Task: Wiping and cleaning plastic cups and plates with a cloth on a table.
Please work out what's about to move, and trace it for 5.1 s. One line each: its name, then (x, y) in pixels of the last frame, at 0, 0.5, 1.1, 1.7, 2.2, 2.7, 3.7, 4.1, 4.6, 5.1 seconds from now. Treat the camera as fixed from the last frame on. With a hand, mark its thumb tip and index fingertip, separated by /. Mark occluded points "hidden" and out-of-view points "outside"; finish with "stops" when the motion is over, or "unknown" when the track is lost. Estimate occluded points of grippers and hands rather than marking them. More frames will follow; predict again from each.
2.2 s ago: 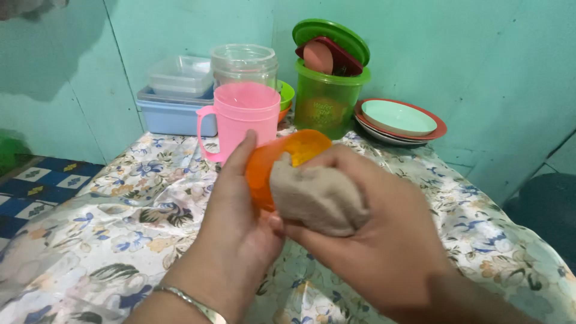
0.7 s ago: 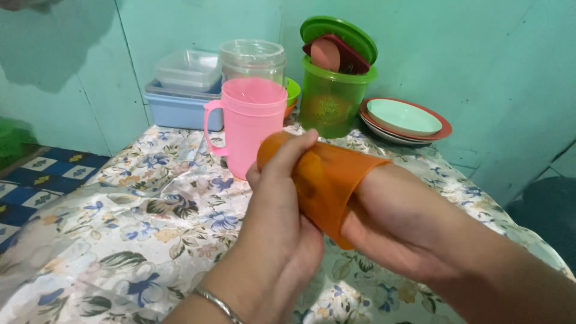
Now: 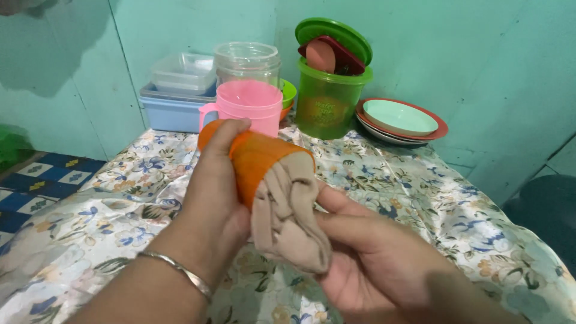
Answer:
orange plastic cup: (256, 162) (271, 180) (292, 195) (254, 179) (297, 180) (297, 180) (262, 171) (322, 177) (309, 192) (279, 180)
beige cloth: (288, 212) (301, 237) (293, 233) (285, 230) (305, 227) (306, 224) (303, 208) (317, 177) (305, 190) (306, 242)
left hand: (249, 120)/(277, 135) (262, 142)/(289, 160) (278, 154)/(287, 160) (229, 130)/(269, 153) (296, 126)/(297, 150) (290, 137)/(306, 154) (246, 133)/(257, 144) (285, 148)/(290, 157) (290, 145)/(307, 155) (261, 136)/(288, 151)
right hand: (320, 198)/(297, 176) (297, 238)/(274, 208) (310, 230)/(298, 223) (298, 216)/(274, 199) (301, 216)/(290, 208) (309, 221)/(303, 212) (322, 199)/(294, 182) (319, 197)/(301, 181) (324, 231)/(299, 208) (306, 225)/(290, 201)

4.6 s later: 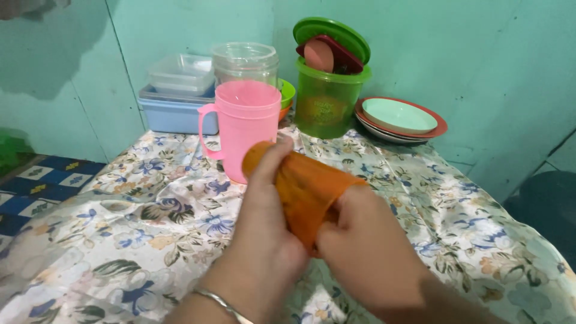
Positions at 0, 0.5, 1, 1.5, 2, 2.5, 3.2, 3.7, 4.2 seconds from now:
orange plastic cup: (304, 189) (274, 177) (258, 158) (290, 172) (258, 150) (276, 177) (314, 152) (299, 163) (280, 177)
beige cloth: (301, 187) (301, 239) (294, 202) (296, 189) (277, 206) (292, 227) (307, 150) (296, 163) (285, 190)
left hand: (284, 142)/(302, 152) (255, 133)/(283, 148) (235, 108)/(265, 127) (264, 118)/(280, 136) (234, 104)/(264, 121) (256, 140)/(284, 156) (283, 130)/(294, 136) (263, 118)/(289, 126) (255, 135)/(276, 144)
right hand: (320, 228)/(295, 205) (302, 222)/(285, 198) (310, 188)/(280, 172) (309, 215)/(308, 205) (286, 202)/(280, 173) (288, 213)/(269, 202) (311, 184)/(284, 148) (309, 205)/(309, 201) (282, 207)/(263, 158)

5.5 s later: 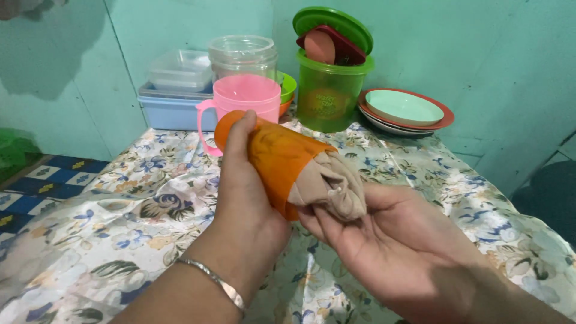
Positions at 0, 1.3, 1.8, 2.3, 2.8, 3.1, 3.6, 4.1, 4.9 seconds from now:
orange plastic cup: (275, 162) (299, 179) (326, 181) (321, 161) (315, 181) (271, 162) (306, 195) (303, 209) (313, 154)
beige cloth: (326, 185) hidden (318, 180) (317, 163) (309, 182) (303, 216) (299, 194) (294, 207) (319, 164)
left hand: (247, 112)/(290, 124) (273, 138)/(296, 147) (296, 144)/(304, 165) (306, 111)/(317, 121) (294, 138)/(313, 147) (245, 117)/(288, 134) (281, 122)/(287, 134) (270, 139)/(287, 156) (277, 100)/(297, 104)
right hand: (343, 176)/(297, 164) (317, 213)/(315, 207) (322, 206)/(303, 177) (314, 192)/(282, 152) (304, 196)/(278, 167) (312, 199)/(295, 171) (310, 228)/(287, 196) (309, 242)/(276, 190) (338, 140)/(300, 130)

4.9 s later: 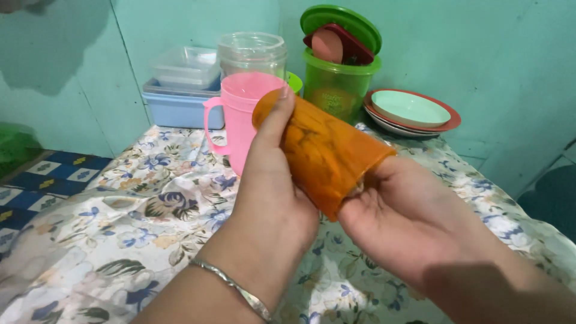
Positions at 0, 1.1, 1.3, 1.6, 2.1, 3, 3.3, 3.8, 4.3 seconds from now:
orange plastic cup: (320, 151) (304, 174) (290, 164) (290, 167) (293, 176) (336, 142) (300, 150) (294, 132) (320, 158)
beige cloth: (328, 162) (297, 168) (283, 162) (283, 166) (284, 173) (343, 162) (331, 208) (353, 169) (371, 182)
left hand: (284, 94)/(303, 99) (284, 117)/(299, 132) (266, 111)/(291, 123) (277, 113)/(285, 124) (274, 117)/(291, 131) (280, 93)/(290, 113) (262, 81)/(314, 103) (265, 69)/(282, 80) (284, 96)/(305, 101)
right hand: (348, 137)/(308, 126) (326, 217)/(324, 213) (316, 209)/(310, 206) (302, 200)/(287, 187) (312, 218)/(306, 211) (351, 163)/(320, 136) (331, 193)/(300, 154) (369, 156)/(314, 138) (376, 179)/(353, 159)

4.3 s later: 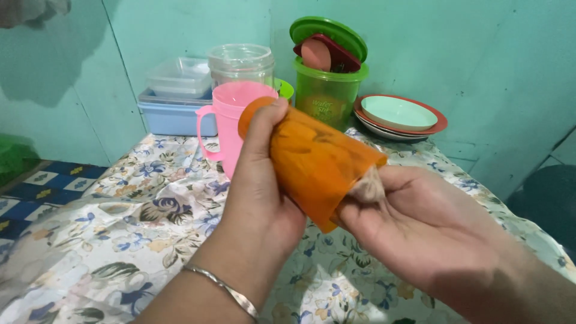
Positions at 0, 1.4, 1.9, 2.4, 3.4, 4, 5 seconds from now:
orange plastic cup: (311, 162) (300, 189) (281, 190) (290, 188) (324, 205) (321, 185) (326, 191)
beige cloth: (356, 184) hidden (305, 210) (296, 190) (319, 201) (335, 208) (322, 188)
left hand: (275, 103)/(296, 108) (292, 144)/(302, 153) (270, 143)/(294, 158) (285, 146)/(296, 154) (310, 158)/(323, 167) (290, 124)/(310, 135) (318, 143)/(322, 151)
right hand: (362, 180)/(339, 162) (320, 227)/(321, 223) (328, 241)/(305, 223) (333, 235)/(313, 219) (315, 206)/(296, 194) (351, 192)/(314, 169) (318, 219)/(302, 181)

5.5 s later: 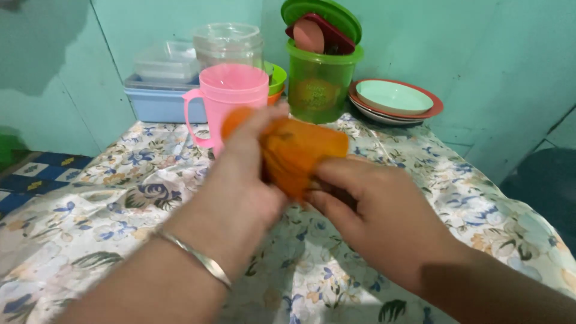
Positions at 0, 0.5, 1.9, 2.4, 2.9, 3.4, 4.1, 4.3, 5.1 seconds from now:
orange plastic cup: (290, 153) (296, 168) (301, 189) (291, 191) (287, 186) (256, 164) (295, 150) (263, 141) (315, 172)
beige cloth: (290, 160) (296, 175) (329, 232) (284, 185) (282, 196) (280, 210) (321, 181) (318, 172) (315, 174)
left hand: (283, 102)/(295, 115) (291, 126)/(300, 136) (271, 167)/(275, 178) (275, 141)/(285, 150) (278, 135)/(288, 146) (239, 118)/(252, 131) (273, 94)/(285, 100) (246, 88)/(266, 97) (289, 144)/(292, 144)
right hand: (316, 201)/(319, 187) (317, 210)/(311, 197) (318, 212)/(306, 218) (316, 225)/(310, 221) (308, 221)/(310, 218) (282, 222)/(270, 203) (328, 163)/(296, 145) (336, 165)/(294, 151) (338, 162)/(306, 152)

